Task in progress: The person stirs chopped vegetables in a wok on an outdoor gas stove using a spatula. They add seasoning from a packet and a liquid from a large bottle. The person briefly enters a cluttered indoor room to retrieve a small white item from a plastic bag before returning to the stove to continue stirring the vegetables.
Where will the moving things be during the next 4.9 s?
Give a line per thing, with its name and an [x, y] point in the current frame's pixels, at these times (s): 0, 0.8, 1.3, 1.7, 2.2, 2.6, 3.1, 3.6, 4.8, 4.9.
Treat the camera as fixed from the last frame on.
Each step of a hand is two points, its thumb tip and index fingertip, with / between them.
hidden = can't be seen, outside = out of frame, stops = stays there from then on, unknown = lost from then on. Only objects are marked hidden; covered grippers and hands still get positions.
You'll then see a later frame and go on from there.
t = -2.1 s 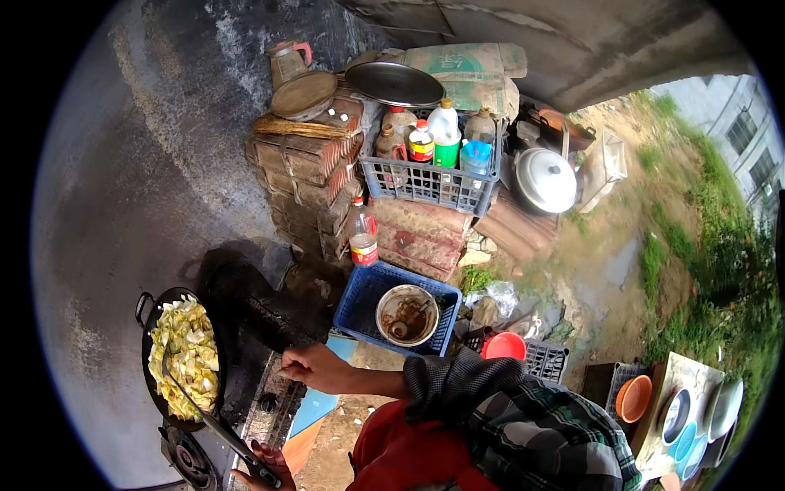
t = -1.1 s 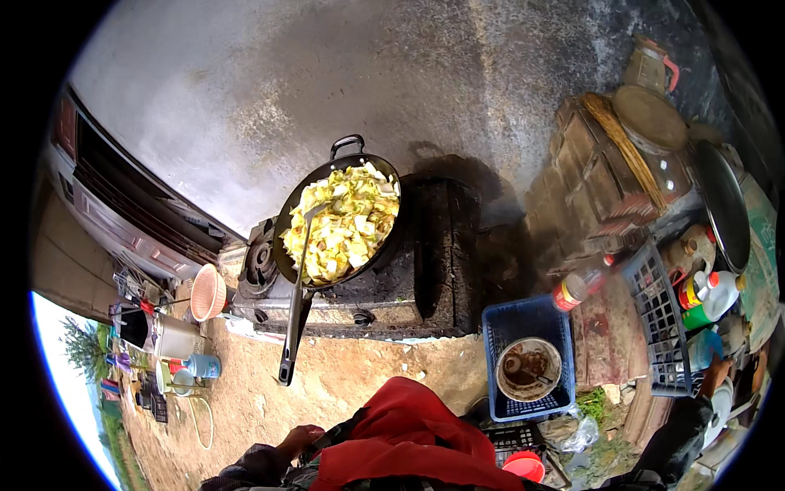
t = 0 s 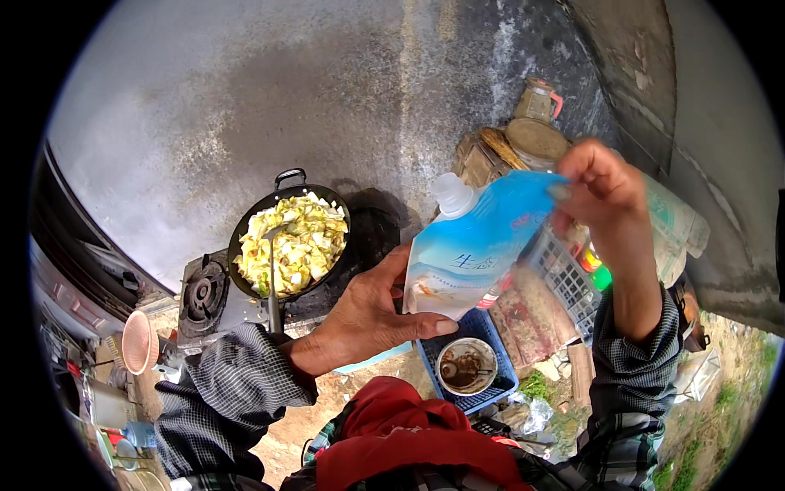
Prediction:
long-handled metal spatula: [271, 276] [271, 276] [278, 279] [247, 266] [213, 283] [214, 282] [216, 287] [215, 287] [209, 296] [211, 294]
blue and white salt pouch: [472, 245] [321, 214] [320, 200] [310, 191] [281, 185] [283, 185] [286, 166] [303, 205] [284, 204] [284, 207]
left hand: [449, 330]/[435, 255] [309, 300]/[294, 257] [299, 337]/[285, 298] [243, 321]/[237, 293] [216, 348]/[210, 323] [215, 349]/[211, 323] [216, 356]/[214, 327] [216, 360]/[212, 332] [211, 367]/[206, 339] [211, 365]/[208, 337]
right hand: [552, 186]/[559, 184] [361, 264]/[359, 240] [358, 241]/[376, 205] [349, 221]/[370, 187] [310, 200]/[326, 171] [314, 191]/[319, 167] [314, 171]/[321, 148] [341, 216]/[347, 187] [321, 209]/[323, 183] [322, 211]/[325, 185]

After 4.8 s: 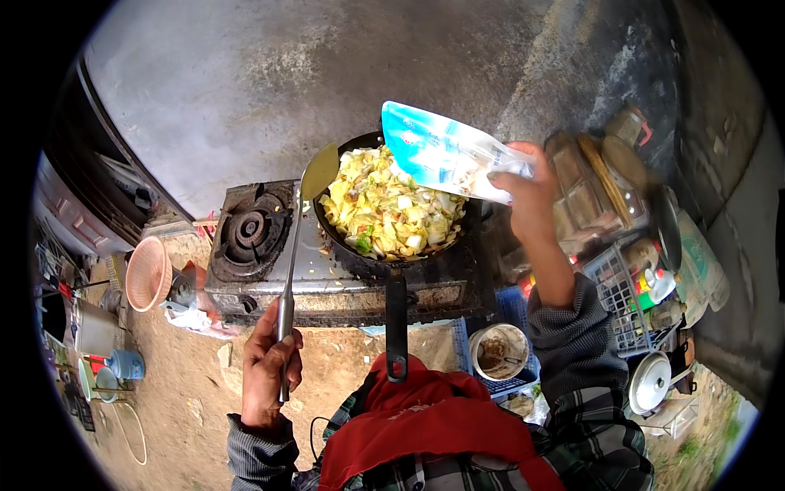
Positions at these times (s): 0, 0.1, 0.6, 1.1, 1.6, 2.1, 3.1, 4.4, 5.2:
long-handled metal spatula: [294, 243] [299, 241] [289, 249] [277, 252] [300, 245] [294, 264] [302, 250] [327, 252] [344, 246]
blue and white salt pouch: [449, 153] [448, 157] [450, 156] [422, 110] [455, 168] [401, 142] [481, 133] [503, 157] [567, 176]
left hand: [289, 342]/[282, 301] [291, 341]/[286, 300] [286, 350]/[279, 309] [281, 356]/[271, 316] [292, 346]/[285, 304] [292, 362]/[283, 320] [294, 355]/[285, 314] [315, 360]/[304, 316] [310, 339]/[314, 318]
right hand: [495, 175]/[506, 149] [496, 179]/[507, 152] [493, 177]/[501, 151] [453, 123]/[462, 102] [502, 188]/[512, 164] [444, 154]/[448, 133] [512, 147]/[520, 131] [535, 179]/[546, 160] [571, 220]/[556, 200]

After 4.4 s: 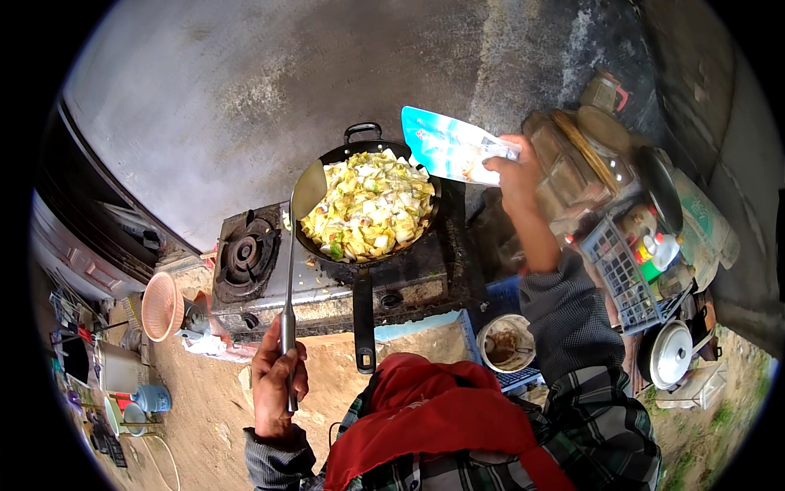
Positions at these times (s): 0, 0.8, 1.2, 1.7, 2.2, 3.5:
long-handled metal spatula: [291, 260] [309, 254] [320, 215] [318, 208] [339, 259] [433, 234]
blue and white salt pouch: [454, 147] [528, 154] [629, 233] [672, 272] [660, 288] [660, 288]
left hand: [292, 357]/[282, 319] [286, 338]/[291, 321] [269, 294]/[285, 291] [256, 294]/[272, 304] [324, 328]/[318, 296] [370, 343]/[375, 323]
right hand: [487, 163]/[497, 142] [535, 196]/[515, 180] [620, 262]/[619, 256] [658, 284]/[660, 291] [623, 287]/[626, 276] [506, 299]/[499, 262]

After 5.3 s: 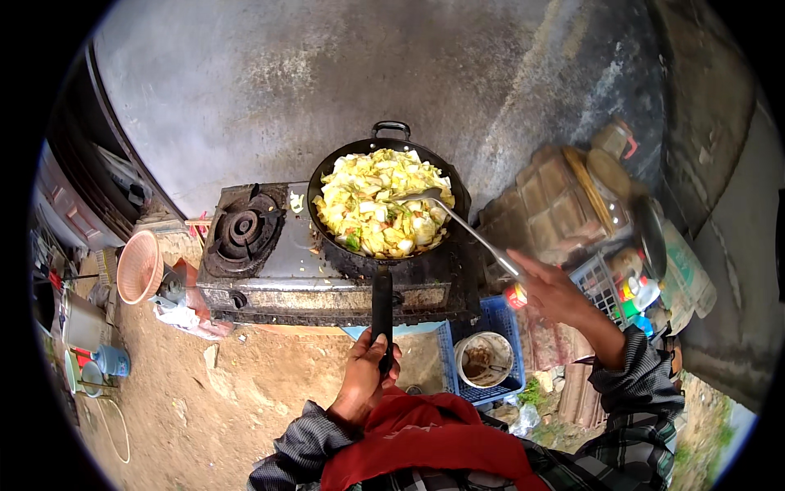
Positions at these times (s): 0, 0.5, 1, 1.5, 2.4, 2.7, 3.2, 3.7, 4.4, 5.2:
long-handled metal spatula: [469, 228] [451, 221] [453, 226] [445, 227] [401, 198] [449, 198] [474, 214] [447, 189] [456, 239] [388, 223]
left hand: [382, 337]/[388, 337] [383, 337]/[388, 338] [384, 336]/[389, 337] [387, 338]/[392, 332] [385, 338]/[390, 335] [383, 338]/[388, 338] [377, 337]/[383, 339] [379, 339]/[384, 340] [380, 338]/[384, 339] [383, 326]/[392, 312]
right hand: [521, 282]/[512, 251] [502, 265]/[491, 242] [506, 270]/[493, 242] [516, 268]/[499, 242] [439, 232]/[432, 212] [489, 252]/[483, 227] [489, 274]/[487, 250] [468, 237]/[466, 221] [499, 292]/[492, 265] [400, 281]/[410, 241]

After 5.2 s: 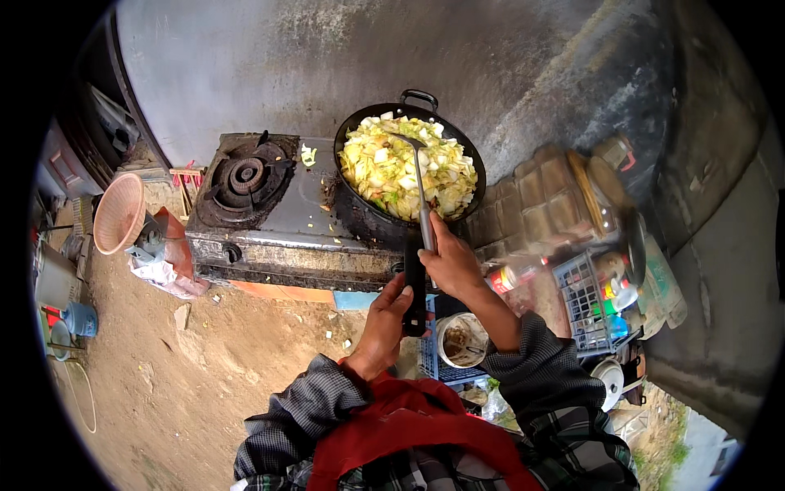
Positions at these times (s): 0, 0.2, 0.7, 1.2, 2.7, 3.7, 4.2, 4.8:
pink plastic colander: [119, 214] [119, 214] [119, 214] [119, 214] [141, 211] [92, 153] [116, 101] [154, 63]
left hand: [408, 291]/[413, 278] [415, 291]/[417, 276] [413, 289]/[413, 272] [387, 303]/[379, 284] [96, 373]/[97, 373] [77, 163]/[80, 161] [103, 120]/[109, 119] [138, 76]/[141, 78]
right hand: [425, 247]/[438, 209] [417, 246]/[433, 212] [407, 247]/[426, 216] [424, 242]/[435, 223] [150, 226]/[168, 229] [98, 157]/[102, 146] [123, 97]/[130, 94] [158, 68]/[161, 69]

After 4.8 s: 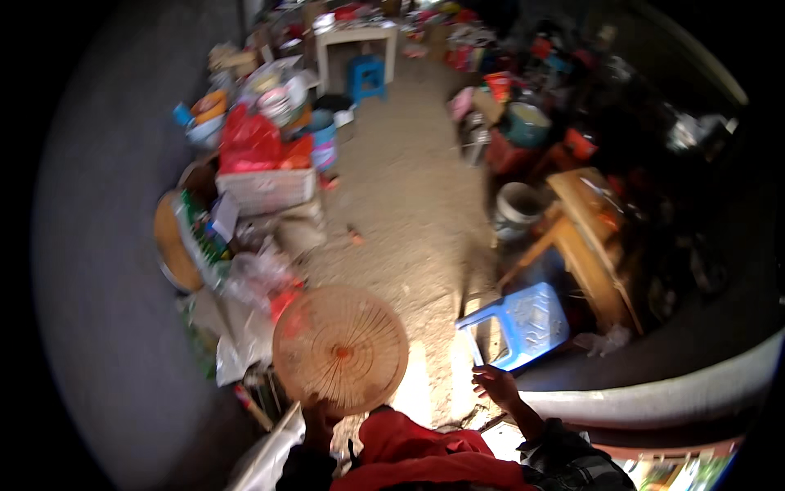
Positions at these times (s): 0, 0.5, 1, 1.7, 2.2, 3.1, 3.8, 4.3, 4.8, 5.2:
pink plastic colander: [341, 349] [267, 271] [252, 230] hidden hidden hidden hidden hidden hidden hidden
left hand: [330, 404]/[323, 391] [267, 306]/[263, 309] [248, 271]/[243, 255] [334, 149]/[330, 153] [354, 82]/[352, 86] [389, 49]/[387, 48] [458, 40]/[456, 39] [490, 54]/[488, 53] [543, 74]/[540, 73] [570, 88]/[566, 87]
right hand: [475, 378]/[473, 371] [478, 347]/[478, 347] [429, 261]/[433, 268] [432, 164]/[427, 169] [430, 99]/[426, 104] [440, 58]/[437, 64] [461, 54]/[460, 58] [498, 57]/[497, 59] [533, 71]/[533, 73] [571, 79]/[570, 82]

